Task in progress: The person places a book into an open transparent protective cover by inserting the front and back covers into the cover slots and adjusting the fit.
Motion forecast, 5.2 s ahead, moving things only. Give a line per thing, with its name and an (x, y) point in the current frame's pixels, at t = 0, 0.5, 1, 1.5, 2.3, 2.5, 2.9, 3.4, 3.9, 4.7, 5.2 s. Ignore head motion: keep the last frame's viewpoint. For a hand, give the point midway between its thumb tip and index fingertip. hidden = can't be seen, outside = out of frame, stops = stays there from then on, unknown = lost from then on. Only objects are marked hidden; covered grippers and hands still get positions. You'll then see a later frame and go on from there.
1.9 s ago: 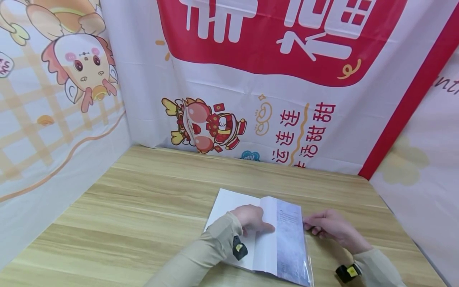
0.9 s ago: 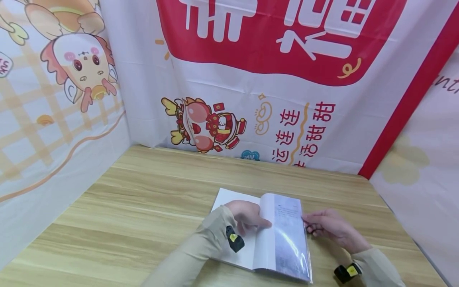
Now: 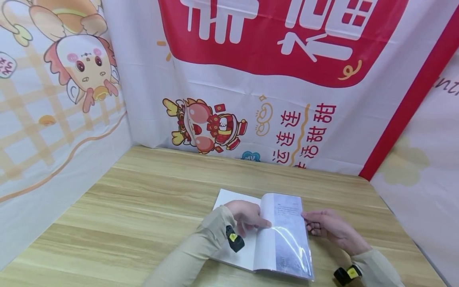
light blue deer book in a transparent protective cover: (261, 233) (262, 234) (262, 235) (262, 234) (261, 233) (262, 232) (260, 230) (253, 230) (250, 231) (245, 234) (243, 234)
left hand: (261, 226) (261, 226) (262, 225) (262, 225) (260, 226) (260, 226) (258, 225) (250, 222) (255, 201) (257, 212) (253, 213)
right hand: (298, 217) (300, 216) (302, 218) (304, 217) (300, 209) (298, 208) (294, 203) (289, 200) (284, 199) (271, 196) (269, 196)

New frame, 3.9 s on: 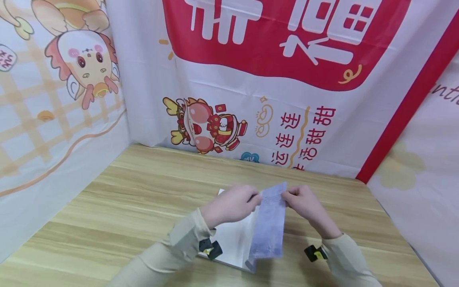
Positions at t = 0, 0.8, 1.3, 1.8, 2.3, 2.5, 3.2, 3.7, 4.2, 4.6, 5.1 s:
light blue deer book in a transparent protective cover: (250, 231) (246, 234) (244, 235) (242, 235) (241, 235) (241, 234) (241, 234) (240, 232) (238, 229) (236, 226) (235, 226)
left hand: (256, 202) (259, 212) (255, 213) (254, 219) (251, 219) (250, 219) (244, 218) (238, 216) (230, 215) (221, 214) (215, 215)
right hand: (284, 199) (271, 196) (269, 197) (263, 197) (258, 197) (258, 196) (254, 196) (251, 193) (255, 196) (256, 205) (257, 214)

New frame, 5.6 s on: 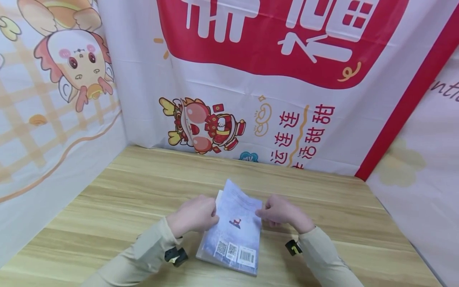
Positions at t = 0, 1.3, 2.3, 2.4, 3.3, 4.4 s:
left hand: (209, 219) (208, 223) (205, 231) (205, 231) (212, 219) (215, 215)
right hand: (259, 218) (257, 221) (257, 216) (257, 212) (274, 203) (267, 205)

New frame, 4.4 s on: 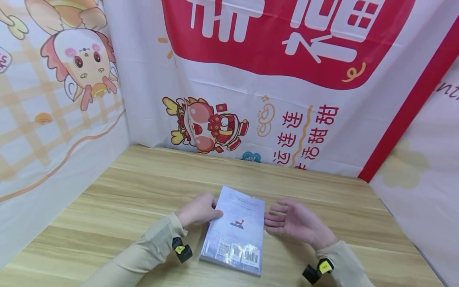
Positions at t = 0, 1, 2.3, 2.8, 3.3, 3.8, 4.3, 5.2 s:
light blue deer book in a transparent protective cover: (237, 230) (237, 228) (239, 229) (240, 229) (242, 228) (244, 224) (246, 216) (250, 216)
left hand: (218, 215) (217, 217) (219, 221) (220, 220) (224, 218) (226, 211) (227, 200) (231, 196)
right hand: (270, 205) (267, 204) (258, 212) (258, 213) (261, 212) (263, 208) (265, 203) (267, 201)

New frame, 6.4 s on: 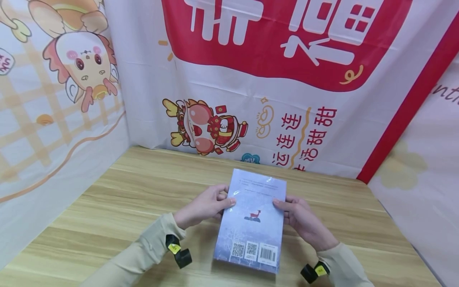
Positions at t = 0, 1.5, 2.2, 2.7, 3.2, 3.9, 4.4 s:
light blue deer book in a transparent protective cover: (252, 218) (252, 218) (254, 215) (253, 208) (250, 205) (247, 202) (247, 196)
left hand: (232, 198) (232, 196) (232, 192) (238, 203) (245, 209) (250, 219) (247, 219)

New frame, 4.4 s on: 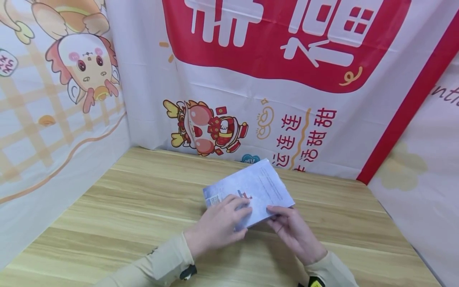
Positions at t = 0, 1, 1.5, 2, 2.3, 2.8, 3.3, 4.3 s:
light blue deer book in a transparent protective cover: (247, 196) (248, 192) (248, 190) (252, 189) (254, 189) stops
left hand: (247, 219) (242, 205) (239, 201) (241, 199) (245, 197) (239, 190) stops
right hand: (265, 201) (266, 200) (266, 195) (262, 193) (263, 192) (266, 193) stops

